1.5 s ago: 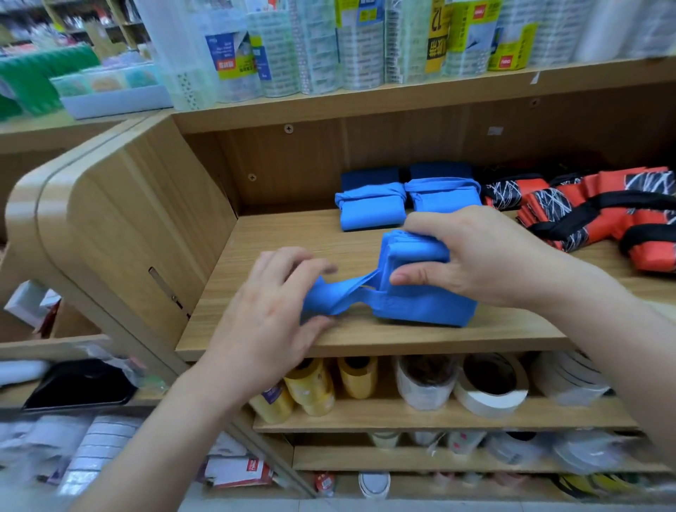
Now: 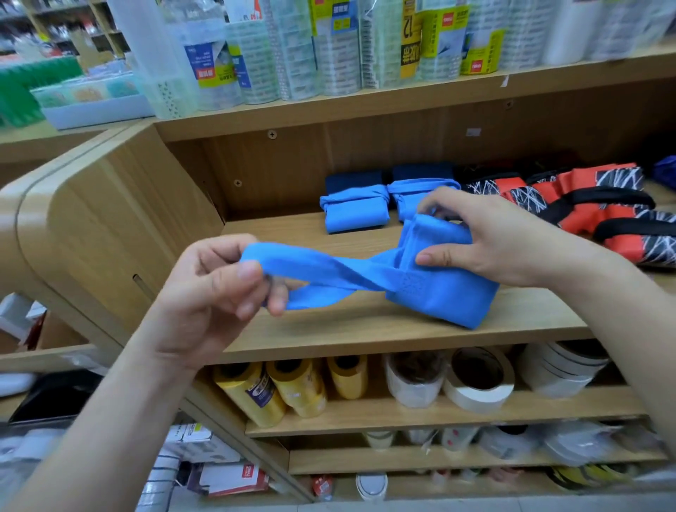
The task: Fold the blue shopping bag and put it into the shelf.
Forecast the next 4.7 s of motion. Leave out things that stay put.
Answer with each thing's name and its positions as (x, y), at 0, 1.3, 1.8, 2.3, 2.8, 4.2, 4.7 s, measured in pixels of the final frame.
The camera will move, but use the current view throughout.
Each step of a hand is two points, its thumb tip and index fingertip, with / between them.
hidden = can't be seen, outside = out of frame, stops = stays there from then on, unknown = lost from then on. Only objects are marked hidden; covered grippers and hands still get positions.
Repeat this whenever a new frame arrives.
light blue shopping bag: (441, 274) (486, 334) (442, 288) (476, 307) (474, 299) (419, 249) (424, 251)
left hand: (263, 280)/(268, 284) (326, 207)/(294, 266) (283, 121)/(389, 160) (355, 284)/(366, 197) (305, 167)/(361, 182) (366, 236)/(392, 212) (420, 265)/(380, 249)
right hand: (409, 258)/(410, 218) (426, 308)/(402, 299) (390, 270)/(335, 237) (421, 270)/(407, 270) (442, 267)/(390, 203) (422, 235)/(439, 188) (423, 234)/(416, 209)

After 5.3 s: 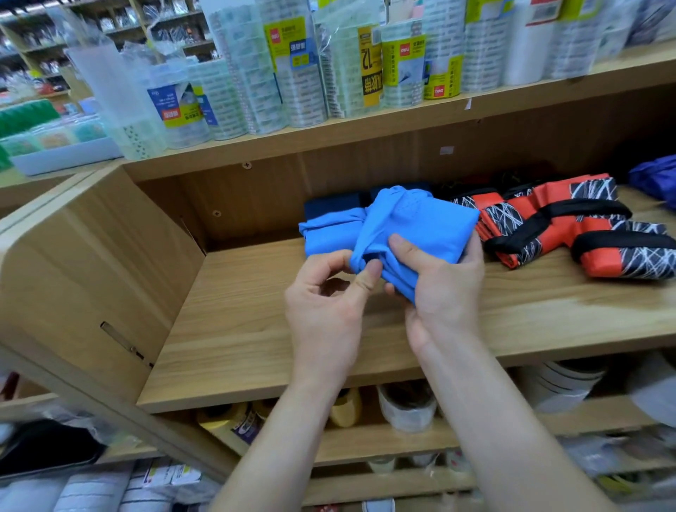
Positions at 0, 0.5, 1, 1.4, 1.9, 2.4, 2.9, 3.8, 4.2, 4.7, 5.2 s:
light blue shopping bag: (414, 238) (389, 250) (380, 265) (411, 259) (399, 265) (412, 286) (410, 264) (410, 256) (387, 244) stops
folded red patterned bag with black strap: (518, 232) (518, 232) (518, 232) (518, 232) (518, 232) (518, 232) (518, 232) (518, 232) (504, 226) (513, 228) (524, 239)
folded red patterned bag with black strap: (623, 250) (623, 250) (623, 250) (623, 250) (623, 250) (623, 250) (623, 250) (623, 250) (646, 239) (623, 248) (655, 260)
left hand: (378, 266)/(369, 255) (362, 257)/(360, 250) (369, 256)/(368, 235) (400, 288)/(403, 279) (403, 275)/(394, 247) (399, 272)/(388, 246) (404, 242)/(396, 226) (417, 290)/(403, 228) (511, 251)/(486, 228) (501, 244)/(504, 214) (628, 394)/(630, 389)
right hand: (389, 238)/(427, 212) (399, 223)/(395, 225) (388, 252)/(398, 219) (439, 243)/(440, 232) (429, 218)/(414, 222) (434, 254)/(441, 214) (440, 282)/(443, 238) (517, 266)/(526, 218) (541, 244)/(566, 214) (583, 260)/(651, 220) outside

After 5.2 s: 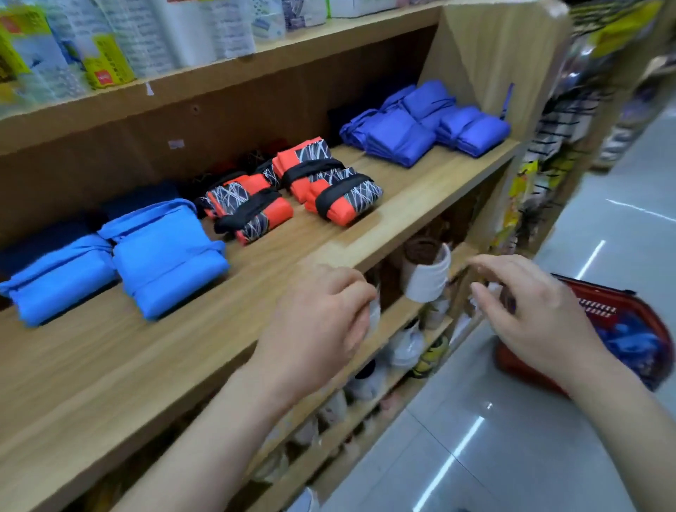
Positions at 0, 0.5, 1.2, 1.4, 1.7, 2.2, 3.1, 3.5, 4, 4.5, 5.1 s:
dark blue shopping bag: (618, 346) (618, 346) (618, 346) (618, 346) (618, 346) (580, 324) (642, 225) outside outside (641, 256) (443, 413)
left hand: (364, 303)/(369, 298) (524, 344)/(531, 340) (612, 291)/(616, 294) (610, 302)/(613, 302) (580, 308)/(581, 297) (576, 312)/(573, 312) (632, 214)/(634, 208) outside (674, 170)/(662, 177) (557, 283)/(566, 274) outside
right hand: (477, 285)/(469, 260) outside outside outside (628, 343)/(631, 326) (606, 329)/(615, 314) outside outside outside (590, 225)/(594, 227) (433, 313)/(448, 324)

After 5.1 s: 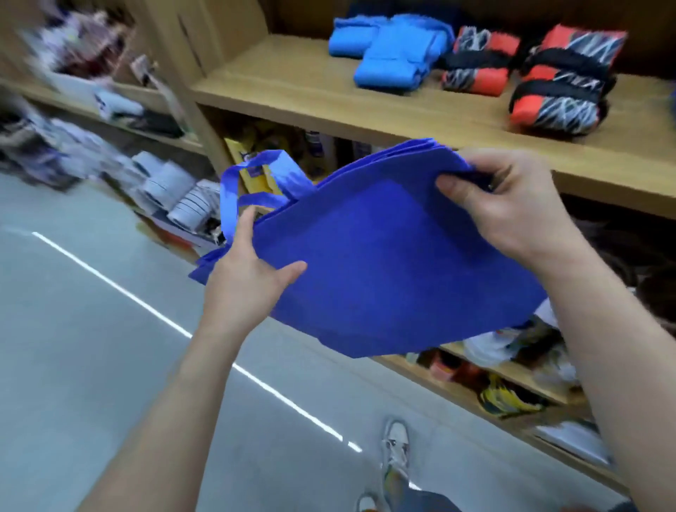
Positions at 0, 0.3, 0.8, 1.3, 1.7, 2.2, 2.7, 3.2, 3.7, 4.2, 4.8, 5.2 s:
dark blue shopping bag: (380, 253) (370, 171) (355, 27) (336, 39) (340, 43) (345, 47) (317, 42) (342, 80) (335, 83) (329, 83) (336, 103) (322, 71)
left hand: (305, 262)/(268, 215) (261, 123)/(252, 125) (304, 103)/(319, 42) (290, 83)/(294, 100) (247, 79)/(235, 81) (241, 96)/(260, 79) (201, 57)/(212, 58) (238, 51)/(234, 39) (237, 120)/(254, 73) (232, 50)/(227, 47) (257, 79)/(282, 68) (261, 78)/(267, 67)
right hand: (437, 181)/(425, 180) (425, 92)/(415, 76) outside (310, 17)/outside (351, 88)/(369, 117) (352, 106)/(369, 108) (376, 87)/(380, 83) (410, 82)/(430, 53) (355, 120)/(396, 108) (410, 81)/(408, 81) (421, 65)/(453, 67) outside

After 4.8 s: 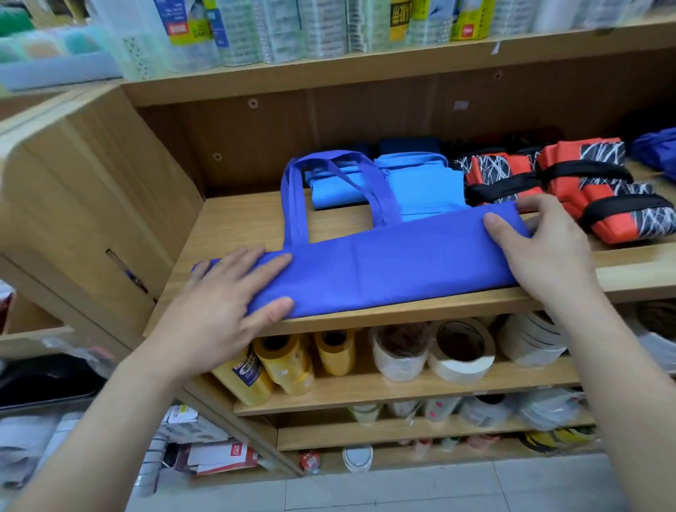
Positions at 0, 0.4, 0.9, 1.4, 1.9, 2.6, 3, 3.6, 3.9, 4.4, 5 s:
dark blue shopping bag: (364, 266) (363, 248) (317, 293) (311, 319) (304, 235) (309, 270) (317, 271) (317, 249) (323, 253) (344, 257) (406, 235)
left hand: (287, 295)/(286, 254) (300, 294)/(298, 274) (280, 256)/(294, 246) (253, 376)/(305, 297) (295, 261)/(279, 254) (297, 302)/(314, 269) (268, 324)/(299, 291) (304, 252)/(282, 220) (314, 264)/(296, 232) (301, 288)/(300, 255) (295, 269)/(307, 257)
right hand: (489, 213)/(511, 203) (479, 172)/(527, 50) (352, 245)/(318, 212) (342, 306)/(318, 275) (326, 267)/(333, 228) (305, 223)/(348, 174) (308, 228)/(306, 191) (340, 194)/(333, 204) (345, 201)/(320, 199) (323, 265)/(351, 237) (404, 239)/(425, 222)

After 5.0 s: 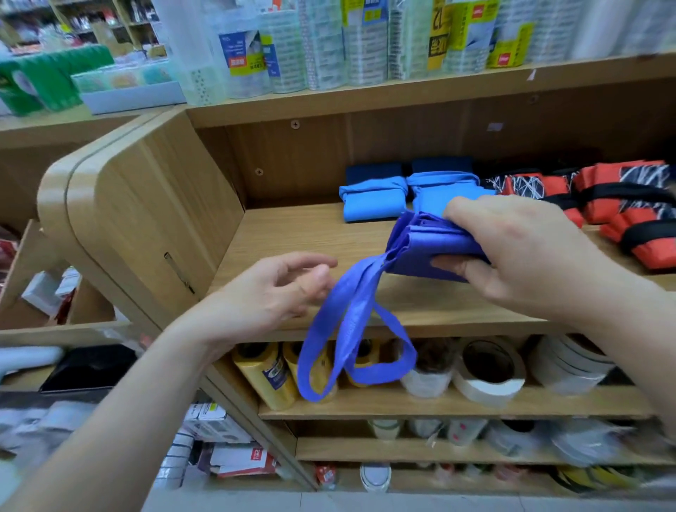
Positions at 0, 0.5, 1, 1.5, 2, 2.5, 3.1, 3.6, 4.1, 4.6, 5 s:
dark blue shopping bag: (438, 251) (494, 251) (477, 256) (520, 255) (464, 252) (485, 305) (491, 309) (447, 265) (464, 295) (497, 300) (472, 271)
left hand: (332, 278)/(342, 268) (283, 229)/(275, 195) (418, 311)/(409, 244) (364, 288)/(367, 283) (358, 193)/(384, 148) (330, 254)/(323, 192) (331, 169)/(316, 210) (352, 160)/(380, 136) (339, 247)/(353, 197) (376, 274)/(383, 260) (411, 246)/(413, 196)
right hand: (437, 255)/(457, 239) (494, 255)/(507, 243) (475, 257)/(492, 246) (497, 240)/(498, 235) (451, 262)/(403, 197) (420, 275)/(415, 279) (432, 279)/(398, 262) (398, 244)/(343, 182) (414, 271)/(392, 247) (456, 263)/(425, 247) (442, 246)/(421, 218)

